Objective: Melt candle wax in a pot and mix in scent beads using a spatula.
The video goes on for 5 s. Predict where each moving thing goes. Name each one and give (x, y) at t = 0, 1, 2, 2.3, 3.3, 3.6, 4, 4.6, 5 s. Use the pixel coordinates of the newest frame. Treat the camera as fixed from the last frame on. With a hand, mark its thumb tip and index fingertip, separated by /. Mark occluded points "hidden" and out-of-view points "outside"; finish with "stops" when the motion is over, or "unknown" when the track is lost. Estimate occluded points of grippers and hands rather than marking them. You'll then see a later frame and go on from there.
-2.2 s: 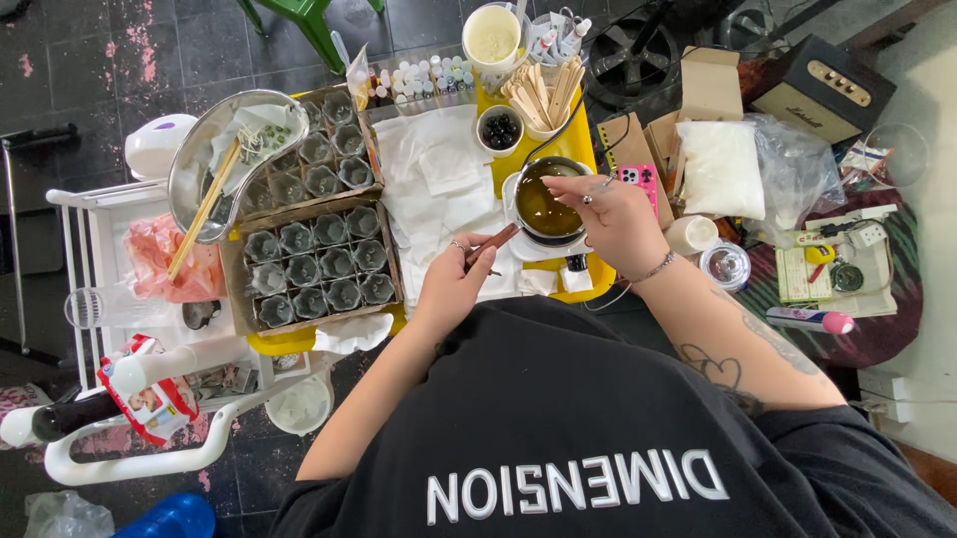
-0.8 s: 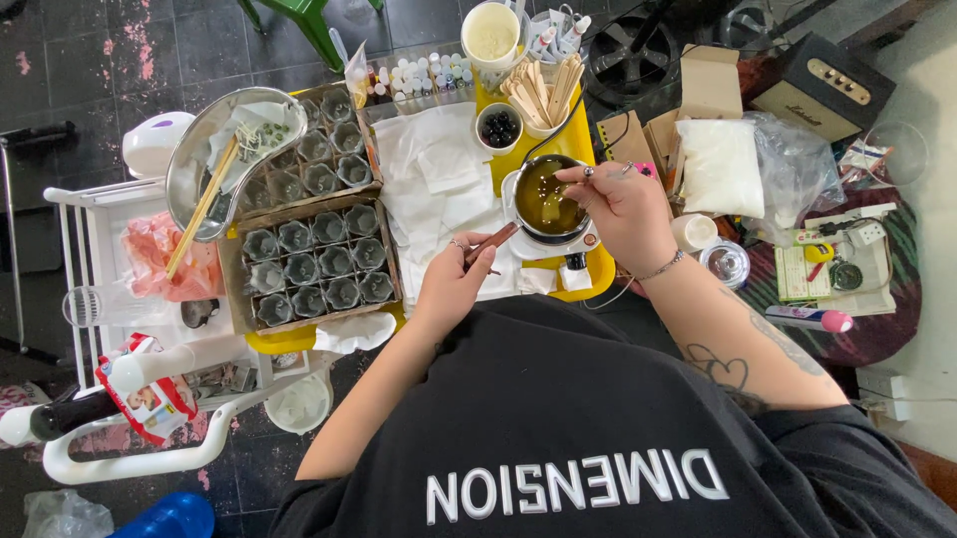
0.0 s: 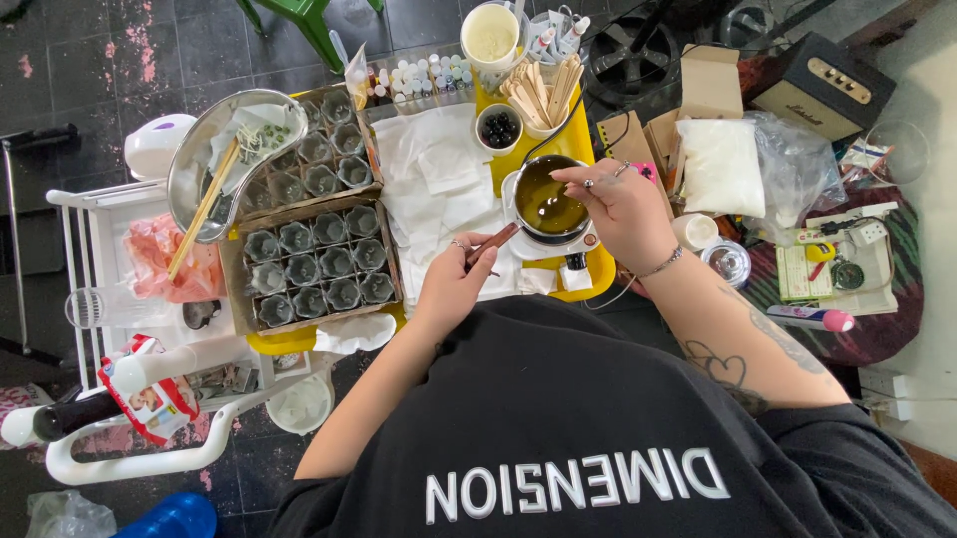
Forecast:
small wooden stirring spatula: (561, 188) (563, 187) (553, 189) (563, 205) (580, 194) (561, 203) (578, 189) (562, 188) (580, 209)
right hand: (575, 188)/(559, 176) (582, 190)/(566, 181) (572, 203)/(552, 186) (574, 205)/(563, 187) (587, 185)/(594, 187) (572, 200)/(559, 192) (586, 189)/(575, 178) (583, 201)/(563, 187) (587, 202)/(571, 191)

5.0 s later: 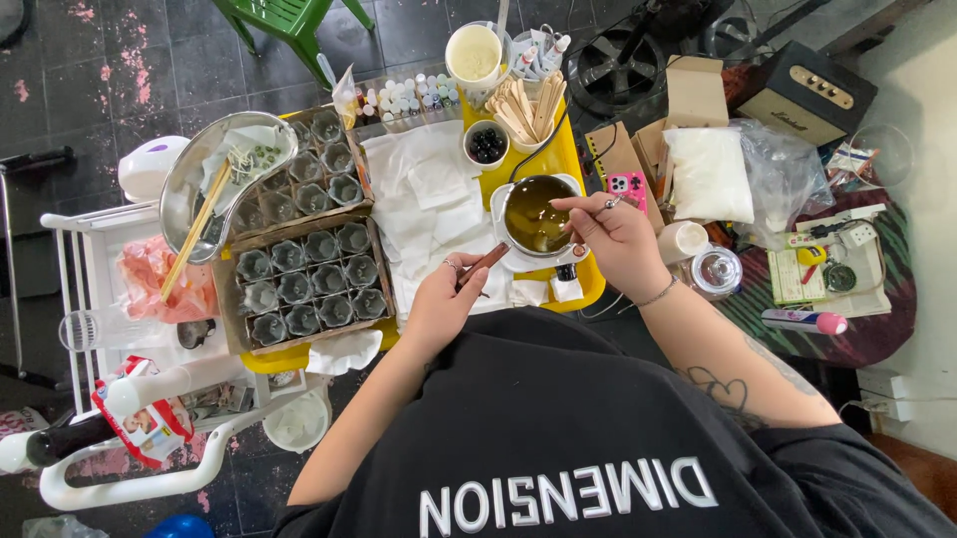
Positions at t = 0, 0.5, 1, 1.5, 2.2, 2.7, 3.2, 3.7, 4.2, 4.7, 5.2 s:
small wooden stirring spatula: (567, 223) (548, 199) (551, 223) (564, 219) (564, 207) (542, 227) (566, 203) (544, 212) (569, 216) (545, 210) (559, 223)
right hand: (573, 216)/(558, 206) (567, 215)/(552, 203) (570, 213)/(554, 207) (569, 211)/(557, 205) (570, 207)/(558, 197) (556, 225)/(540, 216) (582, 202)/(567, 194) (558, 209)/(543, 200) (578, 197)/(563, 198) (557, 207)/(545, 204) (568, 207)/(553, 205)

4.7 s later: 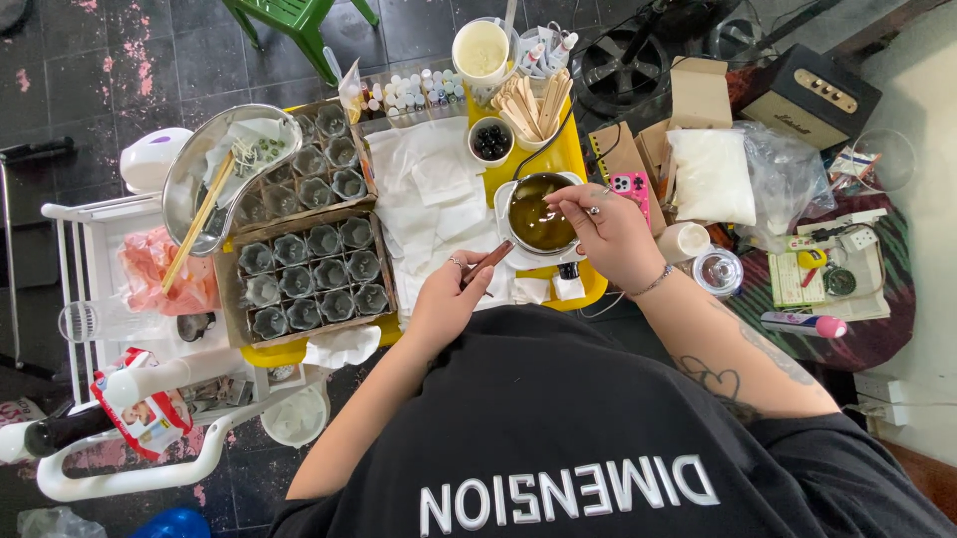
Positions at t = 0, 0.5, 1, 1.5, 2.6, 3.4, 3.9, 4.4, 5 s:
small wooden stirring spatula: (550, 208) (564, 221) (564, 206) (545, 223) (557, 209) (573, 211) (540, 228) (569, 215) (555, 209)
right hand: (563, 204)/(550, 202) (573, 205)/(558, 202) (569, 206)/(557, 200) (562, 213)/(542, 215) (562, 207)/(553, 202) (574, 201)/(562, 199) (551, 225)/(537, 223) (575, 201)/(561, 197) (560, 205)/(554, 201)

